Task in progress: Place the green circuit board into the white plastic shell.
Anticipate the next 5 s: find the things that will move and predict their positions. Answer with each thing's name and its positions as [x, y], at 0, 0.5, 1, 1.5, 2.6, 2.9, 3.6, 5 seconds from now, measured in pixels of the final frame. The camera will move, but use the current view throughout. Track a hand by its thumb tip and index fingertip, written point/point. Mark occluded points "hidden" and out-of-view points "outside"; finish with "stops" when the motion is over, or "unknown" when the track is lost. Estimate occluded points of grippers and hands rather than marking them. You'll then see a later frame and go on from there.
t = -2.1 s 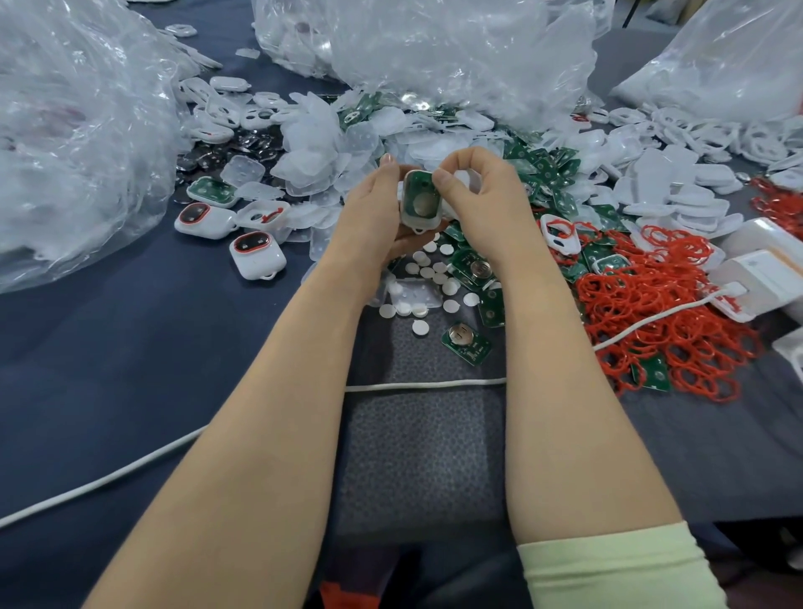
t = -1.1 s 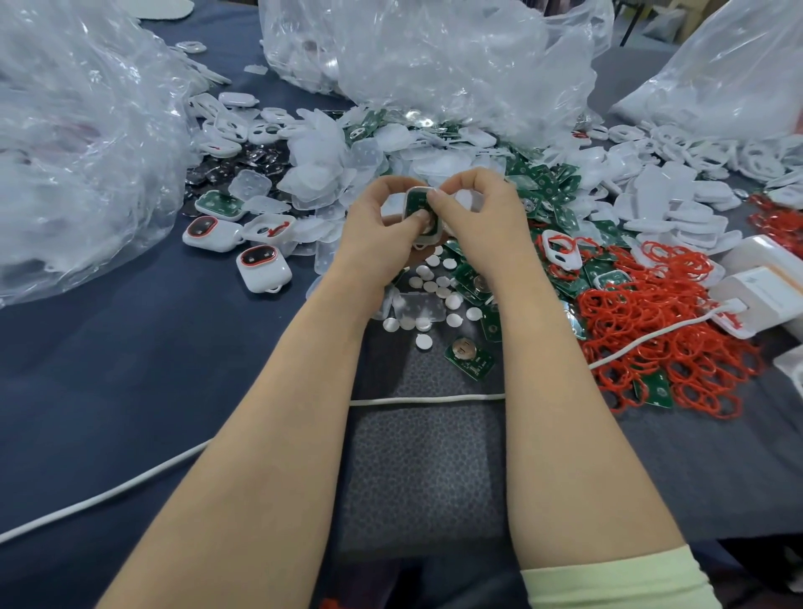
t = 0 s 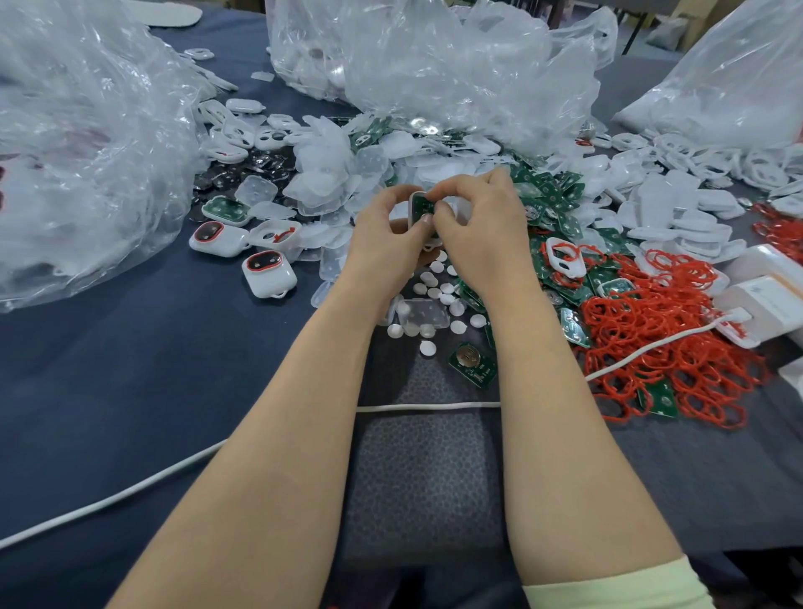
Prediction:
white plastic back cover: [457, 210] [460, 209] [454, 215] [475, 211] stops
left hand: [436, 218]/[426, 196] [431, 222]/[428, 198] [419, 215]/[412, 188] [433, 216]/[432, 185] [437, 216]/[435, 184] [432, 215]/[434, 182] [430, 224]/[433, 193] [434, 215]/[435, 189]
right hand: [439, 199]/[426, 191] [445, 198]/[433, 193] [468, 199]/[440, 195] [448, 189]/[445, 195] [439, 187]/[444, 194] [441, 188]/[443, 196] [434, 195]/[437, 200] [439, 187]/[443, 199]

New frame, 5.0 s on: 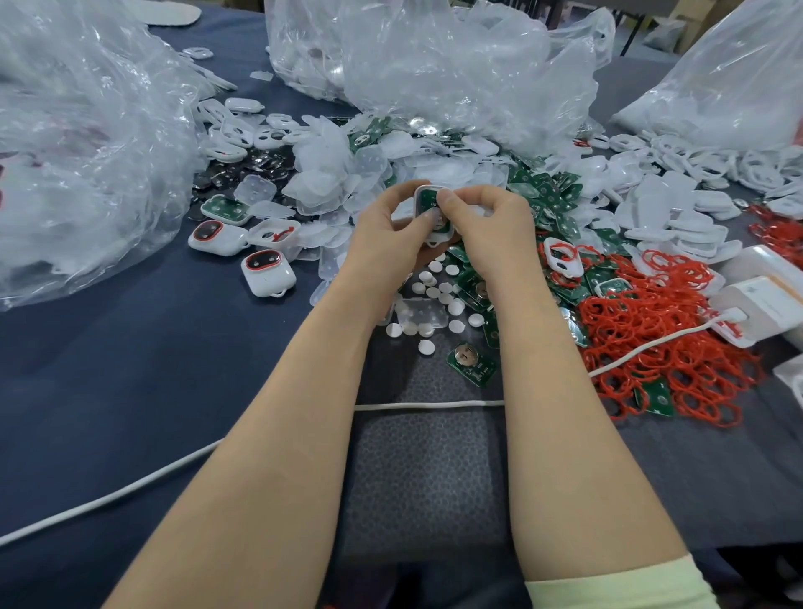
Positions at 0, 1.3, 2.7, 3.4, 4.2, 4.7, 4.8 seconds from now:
white plastic shell with red-rimmed black face: [433, 215] [413, 209] [417, 211] [425, 219] stops
green circuit board: [432, 208] [413, 205] [417, 207] [426, 215] [441, 196] [426, 210] [426, 211]
white plastic back cover: [474, 213] [454, 207] [455, 205] [468, 214] [467, 250] stops
left hand: [432, 214]/[434, 188] [421, 207]/[407, 182] [376, 175]/[415, 185] [393, 188]/[424, 196] [411, 210]/[425, 192] [394, 190]/[426, 195] [393, 187]/[425, 194]
right hand: [437, 187]/[441, 199] [466, 187]/[467, 165] [421, 200]/[431, 185] [428, 204]/[446, 195] [452, 184]/[455, 174] [434, 197]/[433, 185] [432, 198]/[432, 187]

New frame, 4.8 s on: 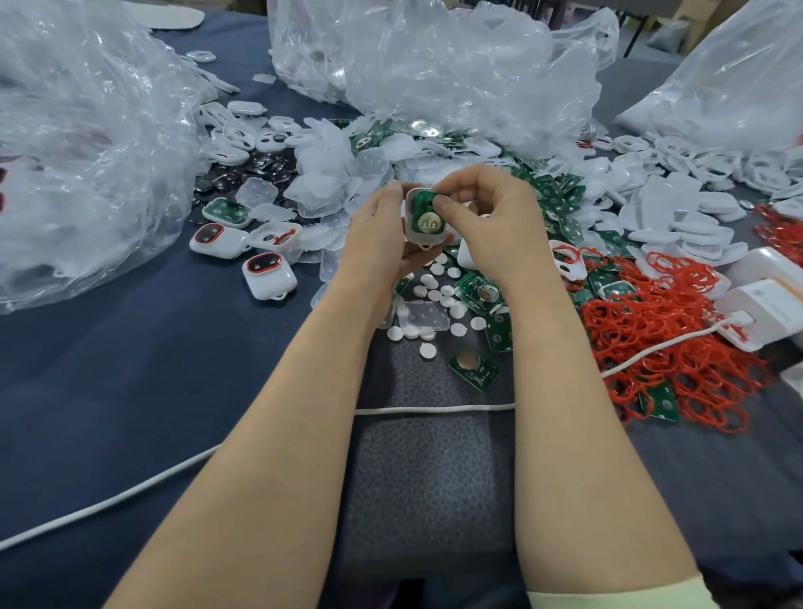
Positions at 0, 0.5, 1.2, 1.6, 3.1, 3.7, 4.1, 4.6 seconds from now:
white plastic shell with red-rimmed black face: [425, 219] [425, 221] [426, 217] [422, 215] [409, 213] [409, 213] [411, 213] [417, 215]
green circuit board: [428, 213] [426, 217] [425, 210] [422, 211] [409, 210] [409, 209] [411, 209] [417, 211]
white plastic back cover: [468, 254] [468, 254] [468, 254] [468, 254] [461, 238] hidden hidden hidden
left hand: [394, 190]/[426, 196] [391, 188]/[424, 197] [431, 215]/[427, 190] [423, 214]/[411, 189] [408, 210]/[400, 194] [414, 210]/[402, 190] [419, 214]/[403, 189] [423, 228]/[414, 193]
right hand: [434, 200]/[433, 189] [430, 204]/[429, 193] [431, 199]/[442, 191] [458, 185]/[455, 189] [480, 219]/[472, 204] [442, 192]/[425, 181] [444, 193]/[423, 179] [442, 203]/[431, 190]

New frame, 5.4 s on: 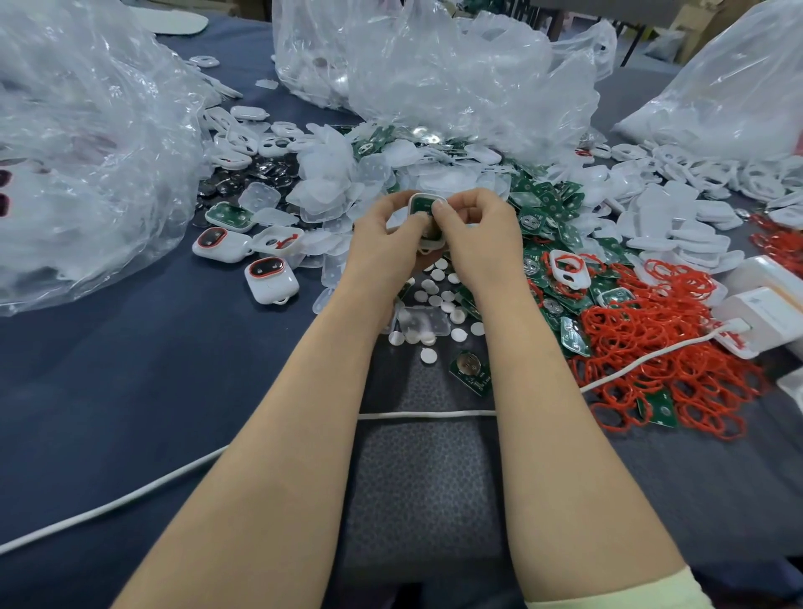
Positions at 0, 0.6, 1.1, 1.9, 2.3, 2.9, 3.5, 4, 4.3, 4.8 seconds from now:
white plastic shell with red-rimmed black face: [427, 221] [415, 220] [410, 220] [397, 215] [399, 215] [401, 214] [422, 223] [426, 222] [407, 209] [413, 210]
green circuit board: [425, 216] [415, 216] [408, 215] [397, 213] [399, 213] hidden hidden hidden hidden hidden
white plastic back cover: hidden [469, 250] [449, 259] [427, 267] [439, 199] [409, 207] [421, 219] [426, 218] [406, 205] [413, 206]
left hand: [423, 220]/[426, 196] [411, 212]/[407, 196] [409, 220]/[404, 198] [364, 193]/[389, 200] [368, 195]/[391, 199] [390, 207]/[395, 197] [413, 216]/[417, 195] [414, 207]/[422, 192] [392, 197]/[399, 184] [420, 202]/[412, 184]
right hand: [435, 197]/[440, 205] [463, 256]/[488, 255] [450, 263]/[470, 263] [418, 266]/[441, 260] [454, 211]/[455, 204] [426, 213]/[431, 210] [437, 197]/[432, 202] [443, 198]/[440, 208] [413, 204]/[412, 203] [420, 197]/[415, 203]

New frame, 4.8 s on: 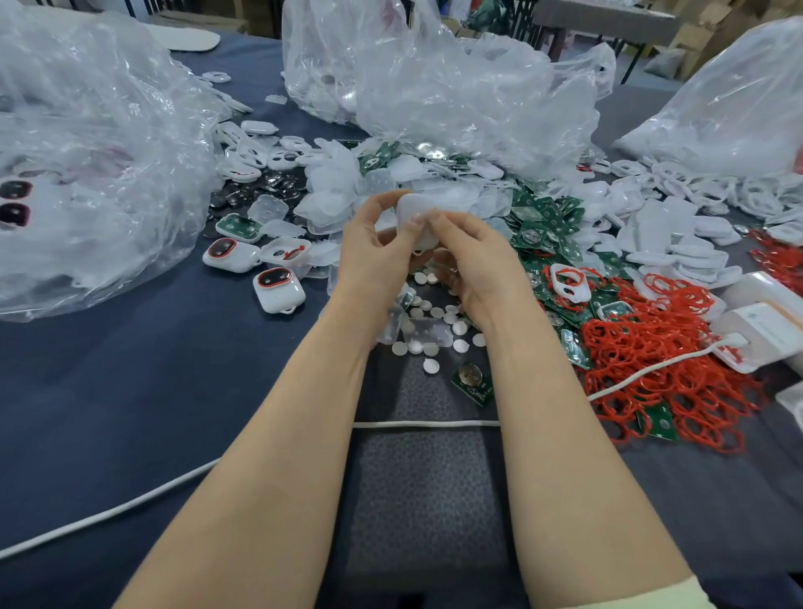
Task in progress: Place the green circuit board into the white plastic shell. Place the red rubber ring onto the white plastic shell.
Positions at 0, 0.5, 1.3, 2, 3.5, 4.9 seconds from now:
white plastic shell with red-rimmed black face: [418, 224] [444, 229] [420, 212] [425, 210] [353, 172] [38, 224]
white plastic back cover: [418, 220] [441, 227] [420, 209] hidden hidden hidden
left hand: [424, 216]/[417, 198] [436, 232]/[433, 210] [403, 224]/[407, 216] [410, 219]/[415, 215] [325, 145]/[332, 153] [231, 146]/[232, 136]
right hand: [425, 211]/[420, 217] [452, 201]/[440, 207] [438, 210]/[415, 214] [431, 217]/[429, 204] [371, 167]/[362, 183] [305, 179]/[314, 167]

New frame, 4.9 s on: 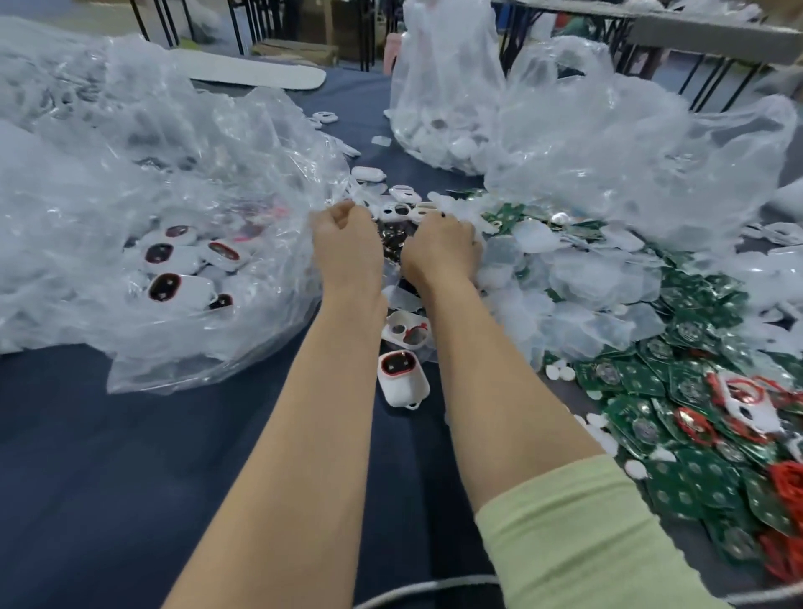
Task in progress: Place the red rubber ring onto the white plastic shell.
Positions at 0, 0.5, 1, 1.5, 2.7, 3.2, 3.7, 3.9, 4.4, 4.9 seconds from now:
white plastic shell with oval opening: hidden hidden hidden hidden [465, 194] [658, 313] [622, 321] [649, 334] [638, 332] [536, 310]
red rubber ring: [694, 426] [694, 426] [694, 426] [694, 426] [694, 426] [694, 426] [694, 426] [694, 426] [701, 384] [558, 318]
left hand: [361, 215]/[360, 202] [394, 217]/[396, 207] [394, 214]/[399, 200] [417, 209]/[424, 196] [450, 203]/[457, 192] [669, 329]/[651, 313] [620, 318]/[617, 316] [642, 326]/[647, 331] [612, 325]/[632, 324] [543, 307]/[556, 320]
right hand: [420, 241]/[427, 224] [424, 248]/[434, 236] [423, 238]/[417, 236] [486, 183]/[471, 208] [478, 207]/[465, 169] [642, 321]/[623, 326] [723, 373]/[742, 367] [705, 392]/[703, 384] [682, 366]/[696, 374] [563, 309]/[555, 307]

